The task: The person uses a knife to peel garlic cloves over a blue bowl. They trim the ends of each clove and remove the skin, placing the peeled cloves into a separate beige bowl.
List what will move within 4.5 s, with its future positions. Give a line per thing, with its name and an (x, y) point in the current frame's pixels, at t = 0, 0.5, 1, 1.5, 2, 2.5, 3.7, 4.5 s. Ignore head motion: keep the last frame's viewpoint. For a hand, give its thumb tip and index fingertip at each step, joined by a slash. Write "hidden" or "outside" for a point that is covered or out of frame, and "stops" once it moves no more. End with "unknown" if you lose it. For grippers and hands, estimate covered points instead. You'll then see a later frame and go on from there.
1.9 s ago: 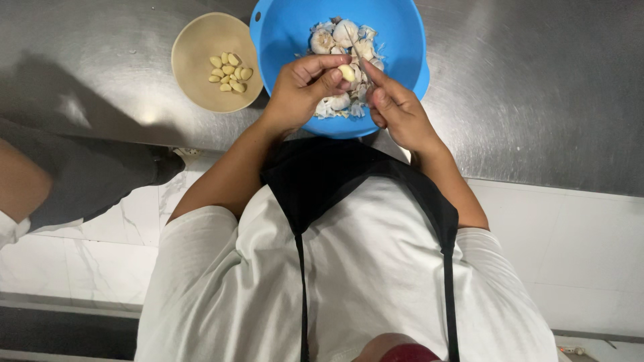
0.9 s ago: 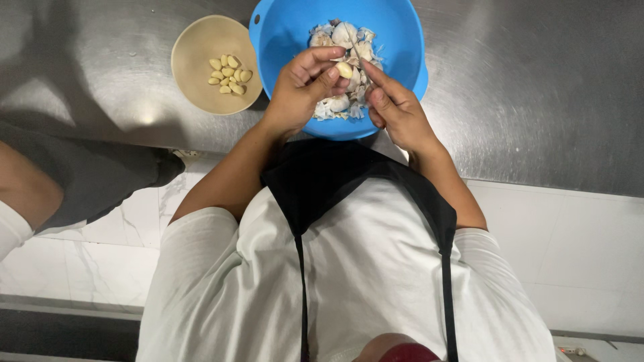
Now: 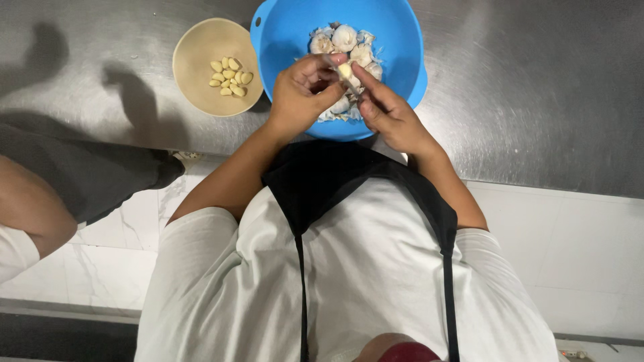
orange-handled knife: (357, 95) (363, 90) (360, 93) (359, 89) (360, 89) (366, 80) (364, 85) (360, 88)
right hand: (361, 106)/(355, 69) (370, 100)/(357, 69) (368, 104)/(356, 73) (360, 103)/(356, 70) (363, 104)/(362, 62) (368, 95)/(366, 61) (369, 100)/(364, 63) (367, 104)/(361, 68)

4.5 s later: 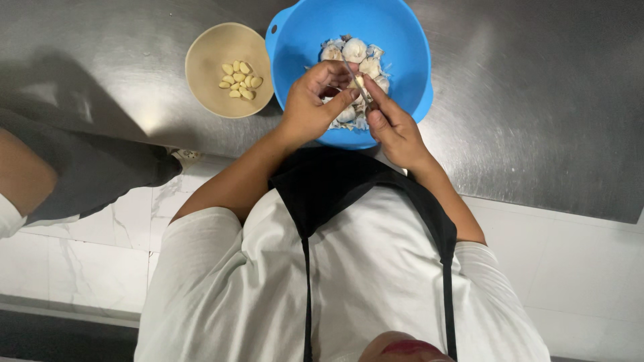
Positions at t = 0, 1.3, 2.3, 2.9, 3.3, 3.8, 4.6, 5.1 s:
orange-handled knife: (366, 100) (387, 96) (374, 94) (366, 96) (364, 102) (365, 101) (395, 90) (418, 102)
left hand: (356, 93)/(354, 69) (342, 85)/(352, 61) (347, 87)/(356, 67) (348, 87)/(348, 62) (349, 86)/(349, 64) (352, 91)/(353, 70) (343, 91)/(366, 70) (240, 59)/(235, 54)
right hand: (372, 115)/(368, 81) (385, 100)/(383, 70) (383, 101)/(369, 78) (370, 108)/(365, 82) (362, 116)/(370, 78) (363, 114)/(364, 81) (417, 84)/(377, 85) (439, 91)/(402, 94)

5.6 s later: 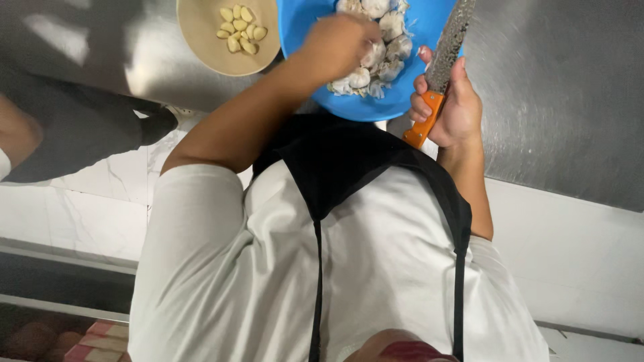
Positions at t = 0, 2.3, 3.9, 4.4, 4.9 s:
orange-handled knife: (441, 72) (440, 69) (433, 70) (421, 65) (398, 55)
right hand: (469, 57)/(425, 53) (463, 60)/(427, 53) (455, 57)/(418, 50) (441, 53)/(408, 47) (411, 55)/(390, 31)

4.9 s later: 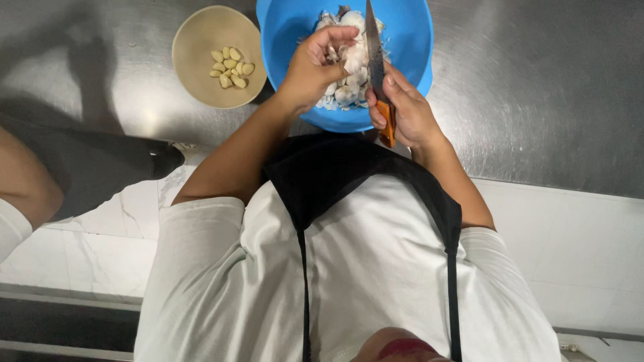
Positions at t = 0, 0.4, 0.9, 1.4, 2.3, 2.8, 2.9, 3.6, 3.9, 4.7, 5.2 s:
orange-handled knife: (378, 76) (397, 66) (407, 60) (401, 65) (367, 86) (367, 84) (367, 82) (371, 71) (369, 73) (382, 71) (384, 57)
small garlic clove: (353, 60) (365, 78) (362, 70) (372, 70) (366, 66) (369, 67) (372, 66) (374, 59) (373, 63) (364, 64) (371, 52)
left hand: (363, 65)/(366, 24) (359, 83)/(368, 63) (369, 80)/(367, 61) (371, 74)/(381, 53) (350, 79)/(363, 53) (356, 67)/(364, 54) (360, 70)/(365, 53) (362, 65)/(368, 47) (361, 64)/(368, 50) (362, 54)/(373, 46) (368, 61)/(368, 45)
right hand: (390, 75)/(369, 56) (376, 72)/(375, 57) (391, 66)/(383, 65) (384, 69)/(381, 46) (356, 99)/(371, 52) (359, 98)/(374, 55) (360, 96)/(375, 54) (365, 86)/(376, 48) (368, 87)/(373, 52) (394, 64)/(369, 59) (388, 60)/(381, 40)

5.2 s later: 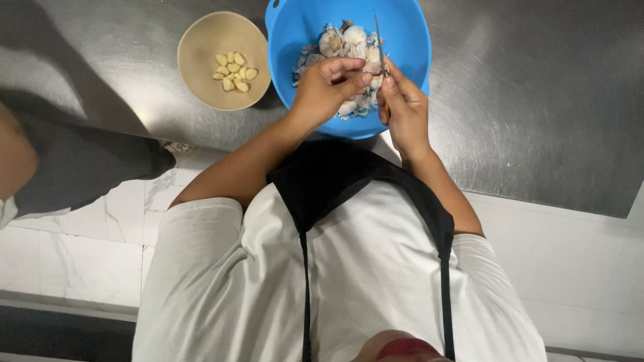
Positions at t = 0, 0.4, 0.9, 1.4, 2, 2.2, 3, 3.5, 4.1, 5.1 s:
orange-handled knife: (383, 74) (383, 82) (380, 85) (407, 76) (386, 84) (369, 94) (373, 91) (375, 88) (371, 92) (379, 86)
small garlic clove: (371, 69) (367, 73) (368, 74) (362, 87) (358, 70) (362, 74) (357, 67) (358, 70) stops
left hand: (368, 77)/(368, 63) (365, 73)/(368, 64) (367, 81)/(362, 61) (363, 95)/(364, 77) (359, 79)/(355, 42) (359, 89)/(354, 39) (355, 78)/(358, 53) (357, 81)/(358, 57) (359, 85)/(354, 60) (358, 83)/(364, 57)
right hand: (386, 78)/(381, 59) (389, 81)/(376, 64) (386, 84)/(371, 69) (414, 71)/(392, 60) (396, 84)/(380, 60) (376, 104)/(372, 67) (386, 97)/(368, 63) (386, 95)/(367, 66) (384, 98)/(366, 68) (393, 87)/(367, 66)

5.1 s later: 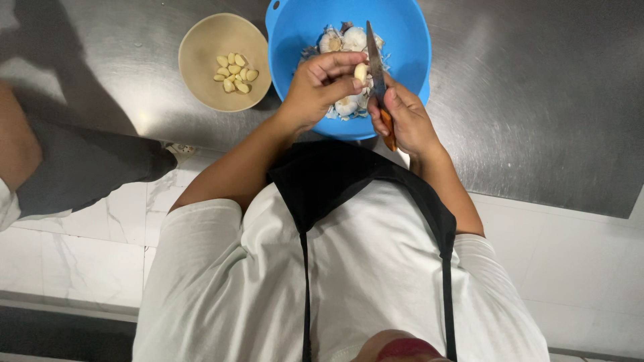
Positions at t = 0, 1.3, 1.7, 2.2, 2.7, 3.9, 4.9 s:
orange-handled knife: (379, 86) (374, 93) (381, 86) (377, 91) (372, 93) (370, 99) (374, 93)
right hand: (393, 87)/(368, 66) (387, 104)/(370, 65) (390, 95)/(372, 65) (384, 99)/(372, 68) (380, 105)/(369, 73) (374, 115)/(369, 79) (389, 98)/(364, 71)

